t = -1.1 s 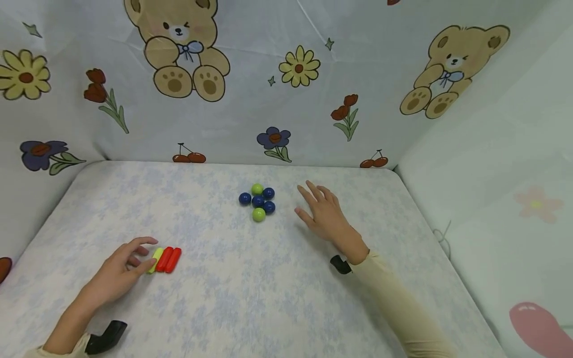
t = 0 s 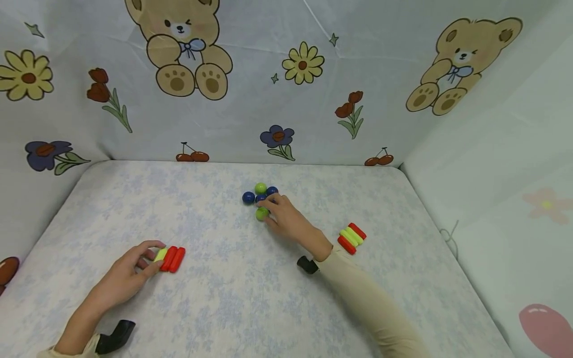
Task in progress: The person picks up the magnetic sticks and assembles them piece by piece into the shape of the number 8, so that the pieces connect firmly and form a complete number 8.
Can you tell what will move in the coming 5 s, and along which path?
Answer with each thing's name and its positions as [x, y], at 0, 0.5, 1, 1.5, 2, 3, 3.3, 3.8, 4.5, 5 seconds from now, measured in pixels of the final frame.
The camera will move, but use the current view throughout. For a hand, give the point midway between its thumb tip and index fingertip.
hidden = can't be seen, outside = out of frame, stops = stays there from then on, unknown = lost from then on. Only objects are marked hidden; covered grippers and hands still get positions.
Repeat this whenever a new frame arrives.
green magnetic ball: [262, 214] [264, 218] [277, 229] [288, 237] stops
yellow-green magnetic stick: [159, 258] [159, 257] [159, 257] [157, 252] [186, 239] [263, 239] [268, 239] stops
left hand: [167, 257] [165, 257] [163, 257] [161, 253] [191, 240] [267, 240] [273, 240] [274, 240] [256, 216] [248, 196]
right hand: [263, 214] [265, 219] [275, 230] [287, 239] stops

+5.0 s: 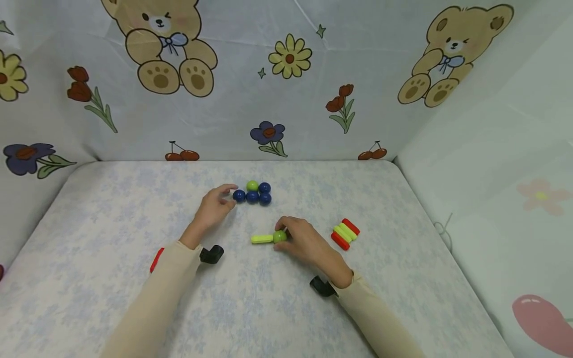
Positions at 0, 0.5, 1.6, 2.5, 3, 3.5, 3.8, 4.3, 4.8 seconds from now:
blue magnetic ball: [239, 196] [237, 202] [242, 232] [245, 237] stops
left hand: [239, 195] [245, 201] [246, 232] [249, 236] [247, 236] [216, 240] [190, 248] [179, 257] [179, 259]

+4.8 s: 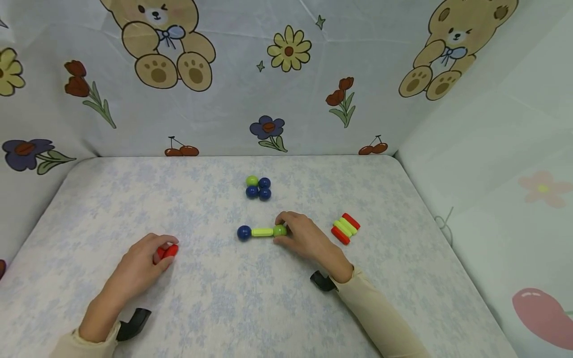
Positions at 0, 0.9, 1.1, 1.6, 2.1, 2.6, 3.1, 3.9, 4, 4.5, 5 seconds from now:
red magnetic stick: [169, 254] [189, 254] [203, 250] [229, 251] [242, 251] stops
blue magnetic ball: [265, 194] [265, 194] [265, 194] [265, 194] [265, 194] [265, 194] [265, 194] [264, 194] [264, 197] [266, 200] [271, 209]
left hand: [179, 254] [199, 254] [212, 251] [236, 246] [246, 238] stops
right hand: [277, 234] [277, 234] [277, 234] [277, 233] [278, 233] [277, 233] [276, 219] [266, 195] [268, 197] [266, 202] [271, 211]

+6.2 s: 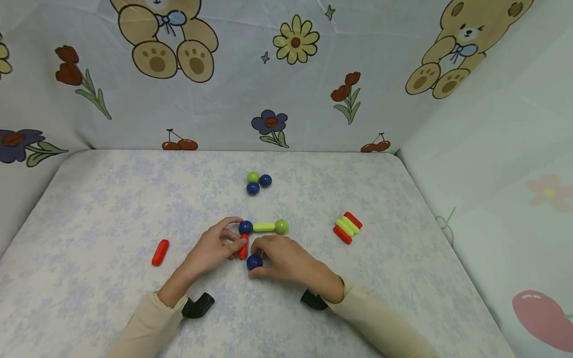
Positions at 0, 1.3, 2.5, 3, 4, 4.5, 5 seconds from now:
blue magnetic ball: [254, 263] [241, 267] stops
red magnetic stick: [342, 235] [342, 235] [340, 235] [333, 239] [300, 242] [283, 248] [272, 257]
left hand: [248, 231] [247, 232] [247, 265] stops
right hand: [254, 268] [280, 254] [344, 240] [338, 245] [305, 246] [288, 252] [277, 260]

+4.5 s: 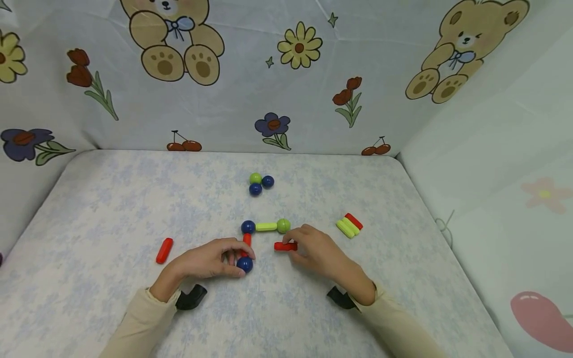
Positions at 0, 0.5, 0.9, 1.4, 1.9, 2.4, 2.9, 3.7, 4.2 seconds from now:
red magnetic stick: [286, 247] [274, 256] [270, 259] [267, 260] stops
right hand: [290, 251] [279, 259] [275, 263] [272, 263] [268, 265] [269, 266] [269, 222] [257, 189] [260, 197]

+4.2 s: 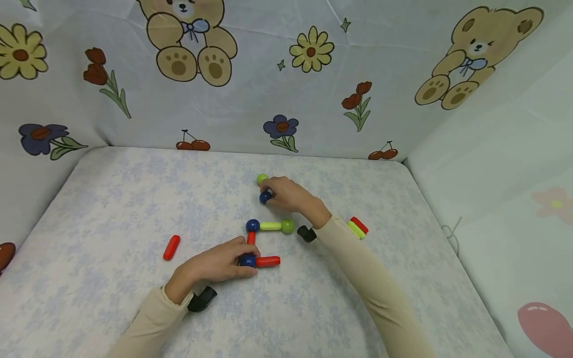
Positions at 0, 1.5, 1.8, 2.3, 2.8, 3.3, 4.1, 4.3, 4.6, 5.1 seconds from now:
blue magnetic ball: [266, 198] [292, 240] [291, 251] [290, 256] stops
yellow-green magnetic stick: [352, 233] [352, 233] [352, 233] [352, 233] [351, 231] [350, 229] [333, 234] [319, 230] [305, 229] [290, 236]
right hand: [267, 198] [293, 244] [293, 255] [291, 259] [325, 232] [350, 229] [333, 235] [319, 230] [305, 225] [289, 231]

